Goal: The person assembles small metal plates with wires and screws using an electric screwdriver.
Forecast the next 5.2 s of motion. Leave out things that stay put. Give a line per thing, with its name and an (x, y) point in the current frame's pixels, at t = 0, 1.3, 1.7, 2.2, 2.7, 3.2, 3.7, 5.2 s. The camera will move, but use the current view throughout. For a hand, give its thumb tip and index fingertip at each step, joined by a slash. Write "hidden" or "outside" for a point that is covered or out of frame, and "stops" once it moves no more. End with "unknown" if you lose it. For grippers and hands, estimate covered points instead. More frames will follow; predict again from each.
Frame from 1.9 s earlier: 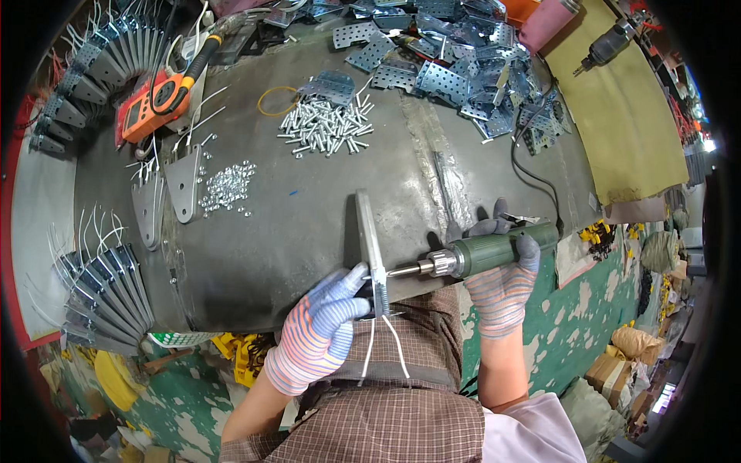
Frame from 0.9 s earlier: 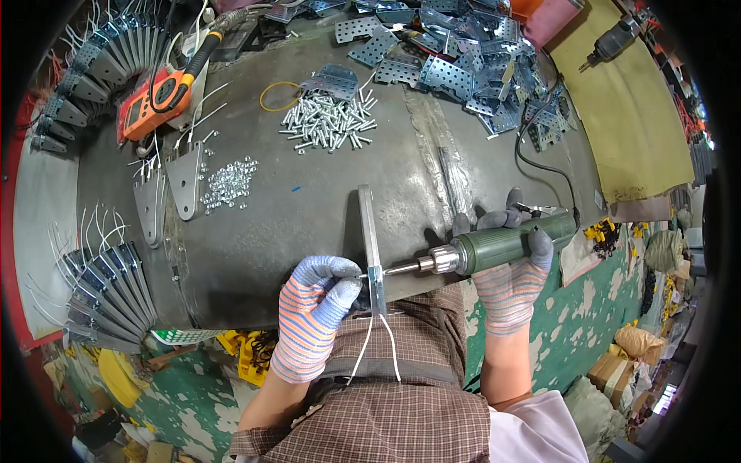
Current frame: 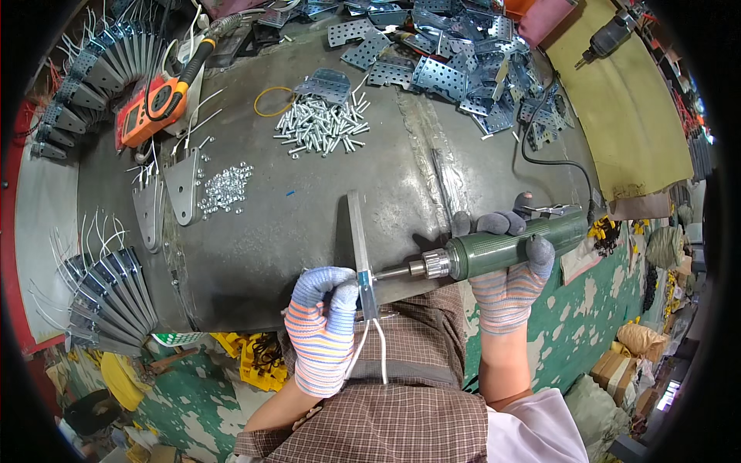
green electric screwdriver: (494, 250) (491, 174) stops
grey wired plate with brackets: (361, 255) (90, 367) (104, 355) stops
grey triangular plate with white wires: (183, 186) (183, 186) (183, 186) (183, 186) (185, 182) (293, 271) (259, 274) (264, 275)
perforated blue metal bracket: (367, 49) (367, 49) (367, 49) (367, 49) (367, 49) (367, 49) (327, 129) (246, 227)
left hand: (352, 287)/(344, 280) (119, 364)/(100, 382) (140, 346)/(105, 366) (157, 276)/(134, 268) (194, 188)/(166, 174) (281, 269)/(250, 221) (243, 267)/(256, 238) (229, 251)/(257, 235)
right hand: (544, 243)/(526, 196) (378, 264)/(364, 238) (318, 317)/(298, 302) (318, 312)/(300, 298) (306, 302)/(297, 285) (309, 138)/(302, 117) (363, 150)/(374, 134) (346, 158)/(340, 145)

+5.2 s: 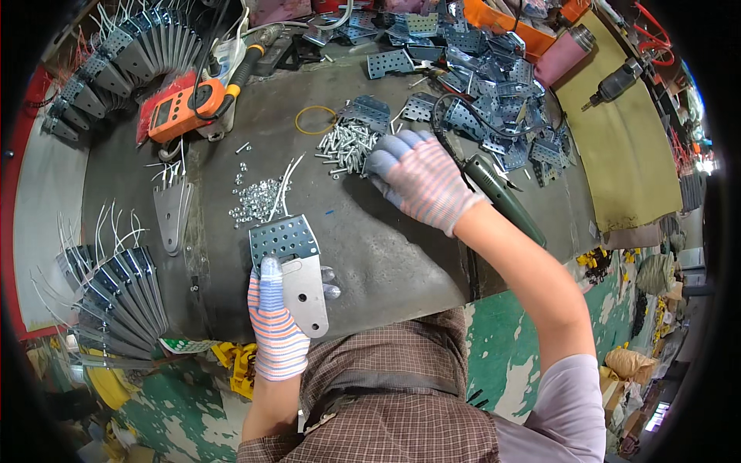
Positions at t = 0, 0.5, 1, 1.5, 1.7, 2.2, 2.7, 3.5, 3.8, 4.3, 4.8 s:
grey triangular plate with white wires: (300, 287) (323, 277) (309, 288) (328, 265) (335, 262) (487, 216) (508, 258) (413, 278) stops
perforated blue metal bracket: (284, 238) (318, 251) (293, 238) (323, 243) (332, 242) (493, 185) (514, 217) (403, 241) (401, 244) (396, 239) (397, 248)
perforated blue metal bracket: (367, 112) (367, 112) (367, 112) (367, 112) (367, 112) (367, 112) (371, 170) (375, 266) (375, 262) (366, 269) (380, 265)
left hand: (266, 261)/(292, 247) (312, 273)/(312, 257) (275, 263)/(300, 251) (336, 270)/(327, 251) (349, 278)/(336, 256) (442, 195)/(436, 164) (353, 148)/(347, 137) (357, 262)/(344, 260) (359, 261)/(347, 258) (350, 261)/(334, 258) (387, 283)/(366, 269)
right hand: (384, 182)/(380, 169) (356, 261)/(361, 250) (381, 181)/(388, 163) (346, 280)/(351, 259) (345, 287)/(357, 260) (471, 256)/(495, 204) (498, 286)/(531, 238) (425, 316)/(416, 250) (422, 316)/(418, 253) (417, 321)/(416, 254) (406, 321)/(416, 266)

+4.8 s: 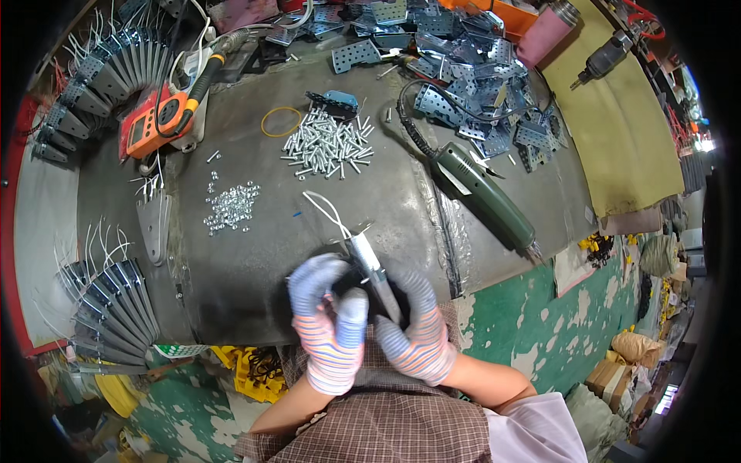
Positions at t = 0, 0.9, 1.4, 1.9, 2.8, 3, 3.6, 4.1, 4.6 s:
green electric screwdriver: (486, 197) (490, 261) (482, 262) (485, 256) (481, 257) (482, 259) (481, 259) (484, 259) (488, 263)
grey triangular plate with white wires: (377, 278) (373, 292) (371, 291) (378, 292) (373, 295) stops
perforated blue metal bracket: (365, 248) (369, 254) (369, 253) (378, 256) (373, 257) stops
left hand: (354, 284)/(333, 271) (364, 294)/(351, 280) (364, 295)/(351, 281) (369, 295)/(363, 276) (348, 296)/(342, 282) (353, 294)/(347, 281) (357, 296)/(350, 284) (356, 298)/(346, 287) (356, 297)/(344, 290)
right hand: (381, 320)/(385, 265) (541, 243)/(510, 208) (522, 247)/(506, 219) (524, 243)/(503, 208) (525, 241)/(502, 207) (522, 241)/(504, 210) (523, 246)/(506, 211) (525, 245)/(512, 216) (530, 256)/(520, 213)

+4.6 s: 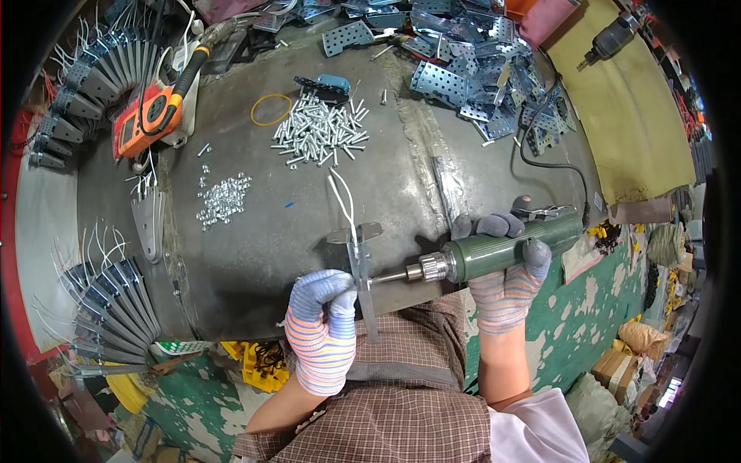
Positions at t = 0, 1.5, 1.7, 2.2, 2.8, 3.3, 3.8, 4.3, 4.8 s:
grey triangular plate with white wires: (364, 287) (375, 251) (375, 254) (365, 256) (359, 261) stops
perforated blue metal bracket: (365, 248) (393, 293) (393, 294) (381, 298) (377, 301) (377, 300) (373, 302) stops
perforated blue metal bracket: (350, 250) (376, 296) (378, 298) (371, 300) (369, 303) (369, 303) (365, 304) stops
left hand: (352, 291)/(339, 284) (293, 287)/(291, 271) (208, 239)/(196, 230) (320, 295)/(320, 279) (346, 286)/(351, 277) (354, 297)/(349, 283) (351, 298)/(349, 282) (346, 293)/(338, 288) (348, 297)/(339, 288)
right hand: (538, 246)/(527, 199) (537, 241)/(512, 197) (538, 238)/(509, 194) (534, 236)/(508, 191) (531, 237)/(517, 201) (528, 238)/(511, 196) (529, 238)/(512, 194) (529, 237)/(512, 195) (533, 239)/(517, 199)

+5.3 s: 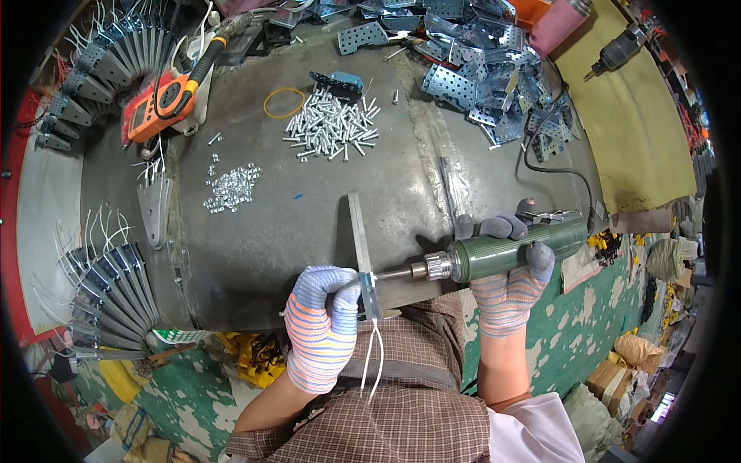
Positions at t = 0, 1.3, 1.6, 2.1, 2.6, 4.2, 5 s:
green electric screwdriver: (498, 255) (506, 182) stops
grey wired plate with brackets: (106, 353) (106, 353) (106, 353) (106, 353) (114, 371) (147, 355) hidden
grey triangular plate with white wires: (362, 255) (128, 416) (113, 367) (132, 372) (139, 394) (165, 368) (159, 22)
fanned stack of wired plate assemblies: (115, 295) (115, 295) (115, 295) (115, 295) (114, 321) (149, 308) (167, 3)
left hand: (353, 285)/(345, 283) (149, 419)/(125, 422) (122, 360)/(105, 381) (146, 344)/(112, 353) (148, 357)/(128, 354) (165, 355)/(166, 335) (118, 51)/(121, 27)
right hand: (543, 252)/(533, 204) (440, 228)/(434, 197) (274, 343)/(243, 330) (159, 367)/(132, 325) (160, 348)/(137, 299) (131, 244)/(158, 246) (156, 29)/(155, 22)

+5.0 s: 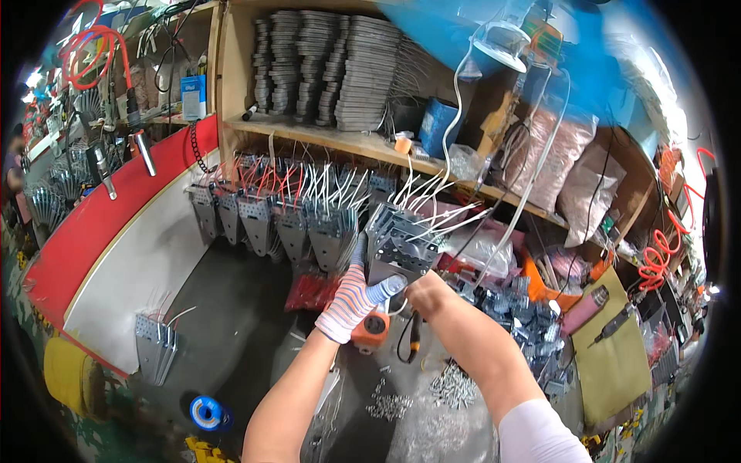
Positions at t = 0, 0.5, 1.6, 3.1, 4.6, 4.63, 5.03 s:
grey triangular plate with white wires: (394, 257) (384, 248) (356, 246) (365, 245) stops
grey triangular plate with white wires: (326, 399) (326, 399) (326, 399) (316, 378) (316, 425) (320, 429) (367, 439)
fanned stack of wired plate assemblies: (399, 241) (388, 239) (358, 238) (371, 238) stops
left hand: (397, 284)/(372, 233) (382, 252)/(380, 242) (359, 246)/(360, 248) (313, 400)/(293, 377) (318, 431)/(298, 412) (323, 435)/(297, 417) (362, 452)/(348, 430)
right hand: (375, 247)/(372, 237) (373, 260)/(369, 238) (388, 213)/(364, 214) (476, 456)/(479, 449) (488, 329)/(494, 324) (487, 329)/(492, 324) (474, 353)/(482, 343)

